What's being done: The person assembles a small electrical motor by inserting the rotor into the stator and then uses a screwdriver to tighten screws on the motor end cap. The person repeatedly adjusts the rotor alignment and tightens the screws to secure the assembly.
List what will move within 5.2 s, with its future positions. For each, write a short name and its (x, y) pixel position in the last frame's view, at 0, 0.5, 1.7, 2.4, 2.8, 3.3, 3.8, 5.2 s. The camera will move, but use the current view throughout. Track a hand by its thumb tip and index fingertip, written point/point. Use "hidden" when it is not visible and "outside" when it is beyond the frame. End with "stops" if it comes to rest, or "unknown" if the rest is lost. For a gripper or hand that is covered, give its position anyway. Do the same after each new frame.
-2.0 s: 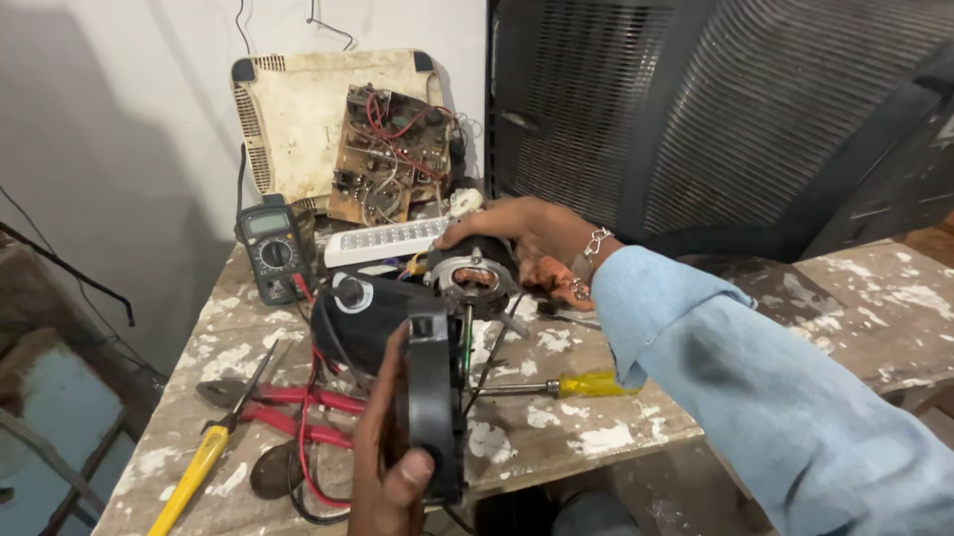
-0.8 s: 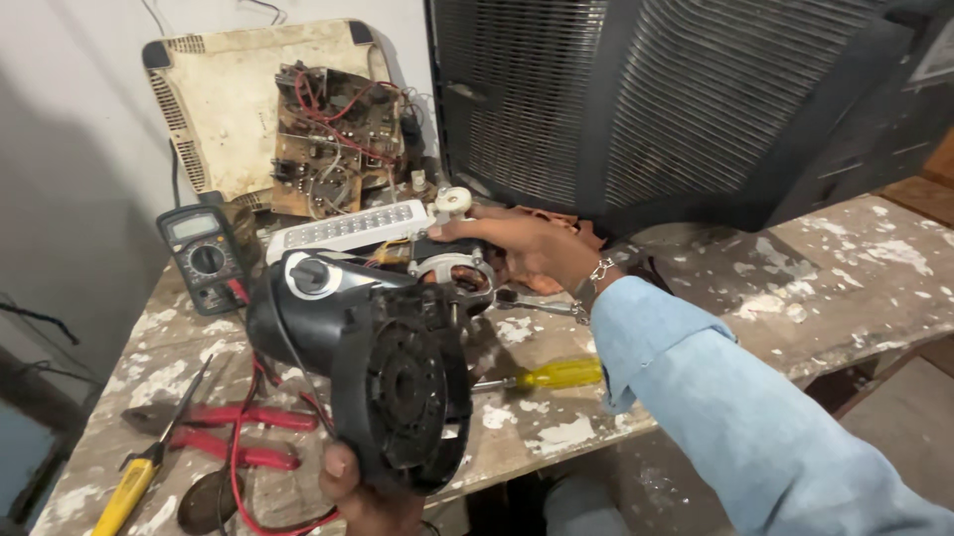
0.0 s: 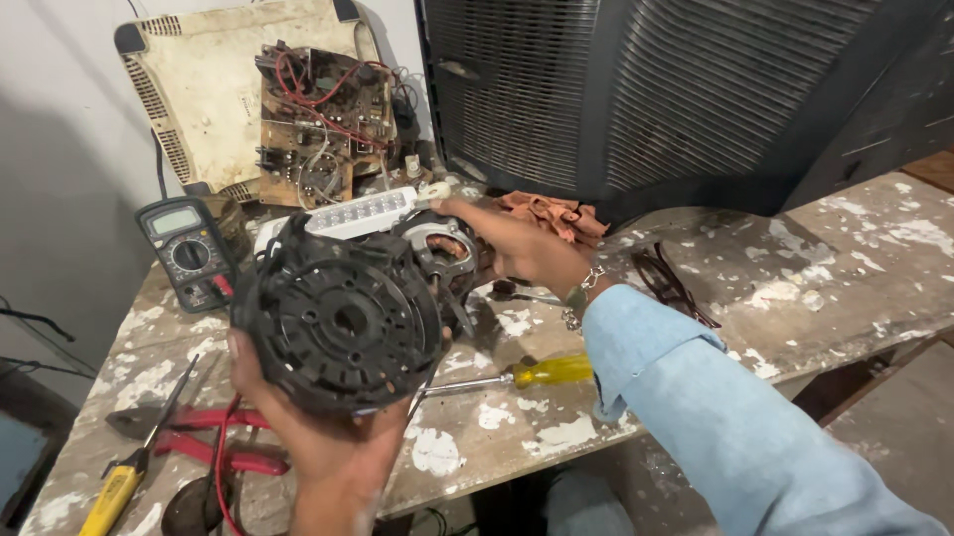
round black slotted motor cover: (343, 322) (339, 302) (347, 239) (460, 262) (442, 257) (459, 252) (481, 258) (485, 259)
metal electric motor with copper windings: (441, 250) (436, 253) (442, 227) hidden hidden hidden hidden hidden
left hand: (230, 343)/(316, 280) (215, 321)/(324, 253) (383, 280)/(294, 241) (427, 291)/(393, 254) (409, 276)/(366, 233) (430, 275)/(397, 245) (453, 309)/(442, 296) (475, 288)/(407, 228)
right hand: (438, 209)/(431, 226) (433, 207)/(421, 235) (459, 326)/(455, 235) (483, 303)/(526, 211) (478, 287)/(500, 222) (497, 274)/(521, 206) (532, 287)/(537, 241) (479, 217)/(456, 182)

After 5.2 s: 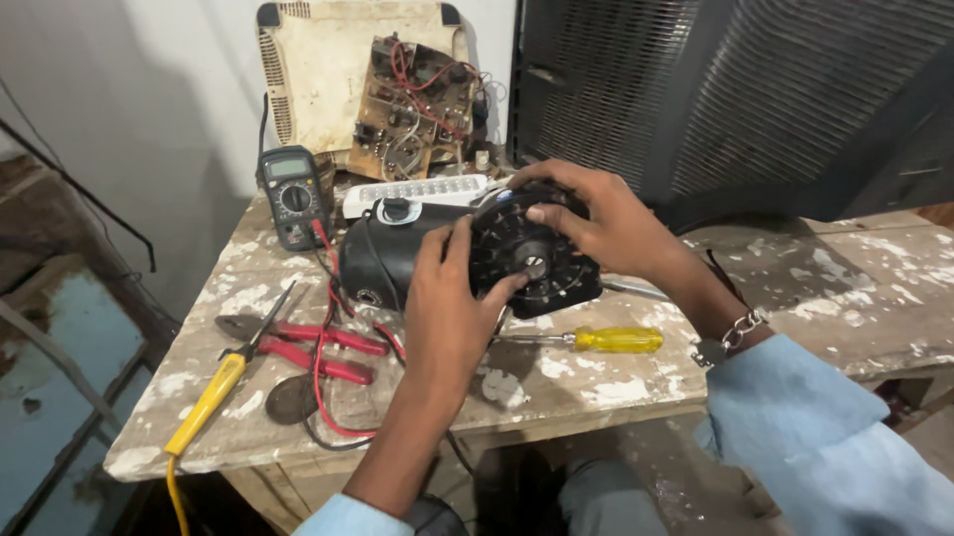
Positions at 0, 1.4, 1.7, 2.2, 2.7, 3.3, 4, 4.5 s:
round black slotted motor cover: (532, 256) (524, 245) (520, 252) (516, 258) stops
black cylindrical motor housing with knob: (388, 256) (388, 256) (409, 254) (406, 257) (403, 258) (400, 259) stops
left hand: (519, 282)/(465, 218) (514, 275)/(467, 196) (474, 323)/(418, 205) (453, 314)/(352, 218) (442, 311)/(360, 223) (435, 317)/(362, 222) (477, 310)/(455, 223) (474, 295)/(454, 226)
right hand: (533, 216)/(516, 183) (530, 201)/(526, 170) (526, 210)/(520, 180) (526, 217)/(518, 189) (523, 226)/(515, 197) (514, 231)/(512, 202) (554, 254)/(563, 223) (548, 291)/(558, 266)

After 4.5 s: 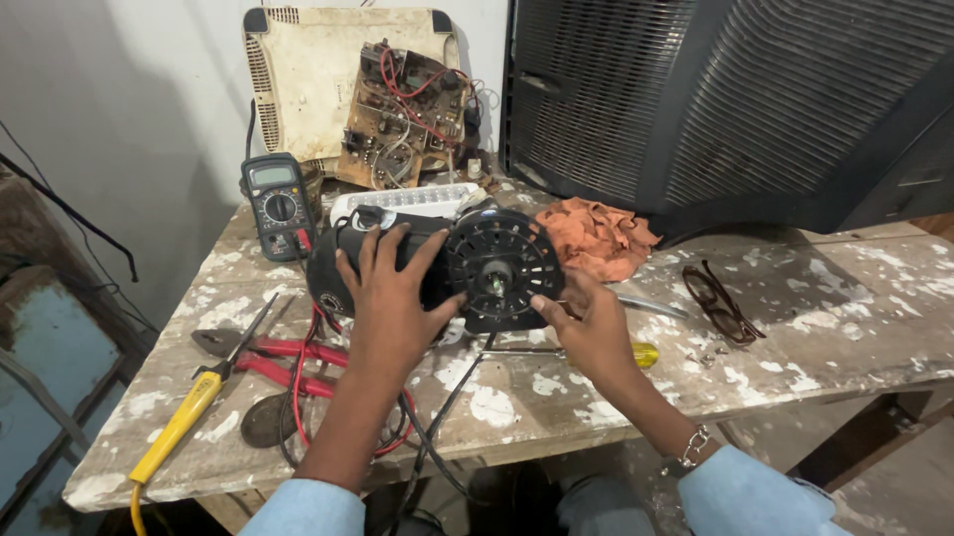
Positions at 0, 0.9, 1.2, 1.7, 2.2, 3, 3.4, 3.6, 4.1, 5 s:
round black slotted motor cover: (499, 272) (499, 267) (494, 267) (493, 267) (515, 251) (554, 238) (564, 252) (556, 256) (561, 278) (552, 268)
black cylindrical motor housing with knob: (376, 268) (370, 267) (380, 269) (385, 269) (397, 237) (426, 197) (448, 198) (450, 206) (453, 217) (442, 244)
left hand: (461, 305)/(441, 235) (463, 280)/(444, 227) (430, 298)/(396, 205) (420, 299)/(349, 205) (442, 262)/(384, 169) (493, 208)/(440, 132) (502, 192)/(448, 139) (503, 201)/(451, 152) (466, 210)/(428, 168) (531, 275)/(527, 207)
right hand: (536, 301)/(547, 276) (534, 292)/(541, 271) (532, 289)/(536, 260) (538, 287)/(544, 257) (552, 277)/(551, 259) (593, 262)/(591, 239) (599, 274)/(590, 250) (587, 284)/(585, 273) (581, 312)/(606, 237) (564, 293)/(589, 258)

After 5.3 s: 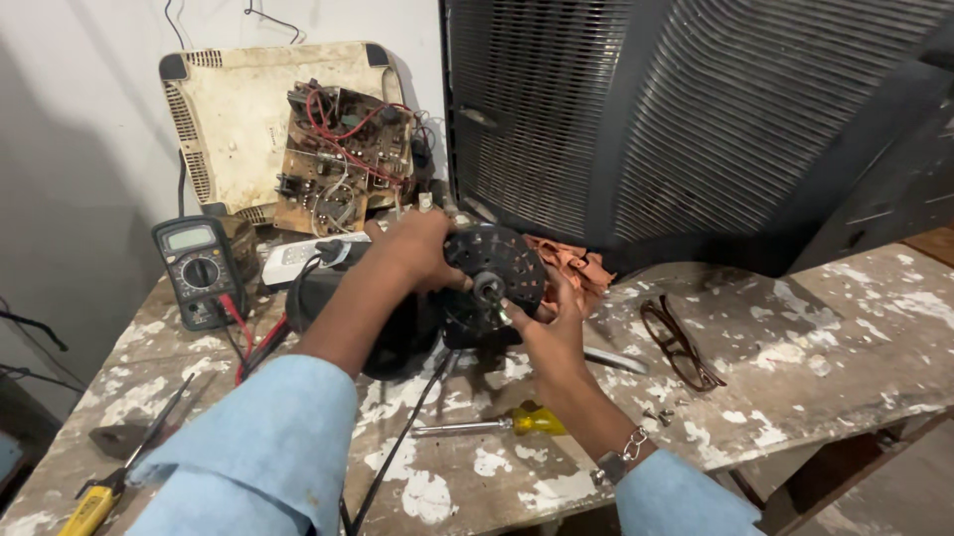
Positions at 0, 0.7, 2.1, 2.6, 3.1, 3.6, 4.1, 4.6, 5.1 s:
round black slotted motor cover: (489, 284) (485, 296) (480, 297) (479, 303) (474, 304) (460, 303) stops
left hand: (467, 292)/(453, 242) (488, 283)/(469, 233) (493, 280)/(495, 241) (494, 285)/(489, 245) (490, 286)/(478, 251) (478, 283)/(456, 250) (479, 277)/(459, 241) (480, 263)/(464, 237) (469, 263)/(462, 236)
right hand: (502, 305)/(536, 266) (505, 318)/(530, 286) (497, 335)/(512, 305) (509, 340)/(546, 288) (493, 319)/(519, 261) (495, 313)/(512, 274) (503, 307)/(507, 282) (510, 306)/(527, 287) (508, 309)/(520, 287)

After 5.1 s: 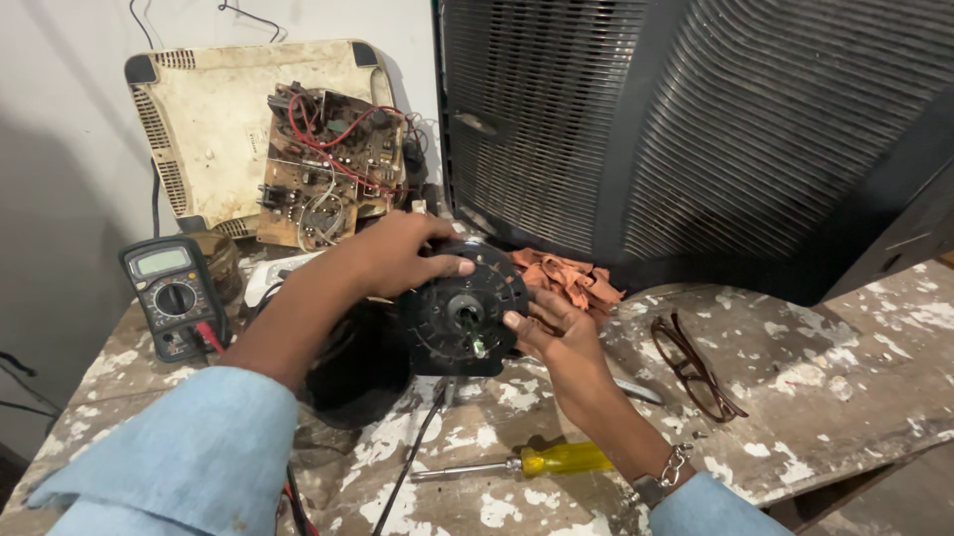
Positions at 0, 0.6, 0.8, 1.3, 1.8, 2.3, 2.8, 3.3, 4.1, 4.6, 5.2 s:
left hand: (467, 271)/(458, 241) (481, 264)/(458, 249) (492, 264)/(462, 247) (490, 265)/(457, 247) (506, 266)/(479, 240) (454, 286)/(438, 268) (446, 296)/(429, 271) (444, 305)/(421, 271) (448, 302)/(418, 277) (455, 298)/(427, 270) (437, 320)/(419, 257)
right hand: (509, 318)/(520, 292) (519, 316)/(525, 291) (522, 321)/(530, 294) (517, 327)/(522, 299) (522, 330)/(536, 310) (516, 323)/(519, 299) (514, 319)/(518, 283) (508, 331)/(516, 291) (501, 339)/(520, 271) (502, 339)/(523, 276) (491, 345)/(512, 298)

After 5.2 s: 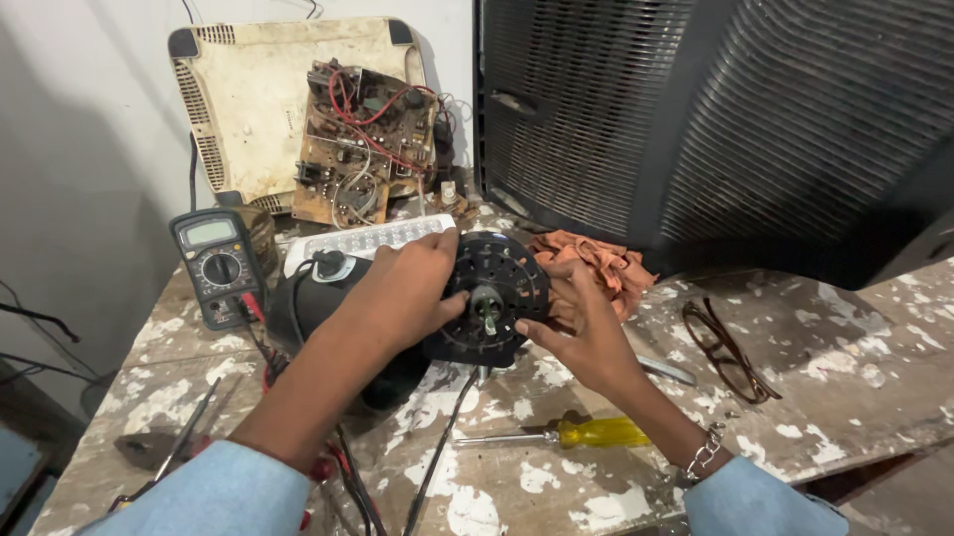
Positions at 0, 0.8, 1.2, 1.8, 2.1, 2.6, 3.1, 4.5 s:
round black slotted motor cover: (486, 299) (504, 304) (534, 329) (629, 426) (584, 410) (592, 344) (581, 332) (551, 294)
metal electric motor with copper windings: hidden hidden (498, 256) (512, 278) (510, 277) (503, 268) (498, 266) hidden
left hand: (464, 299)/(447, 235) (488, 284)/(467, 240) (529, 327)/(505, 277) (611, 468)/(602, 400) (560, 418)/(533, 345) (562, 323)/(535, 283) (550, 316)/(520, 277) (529, 263)/(509, 229)
right hand: (517, 325)/(539, 279) (550, 315)/(553, 272) (591, 292)/(558, 281) (568, 319)/(566, 261) (565, 320)/(566, 267) (598, 330)/(578, 316) (612, 293)/(574, 288) (563, 374)/(580, 319)

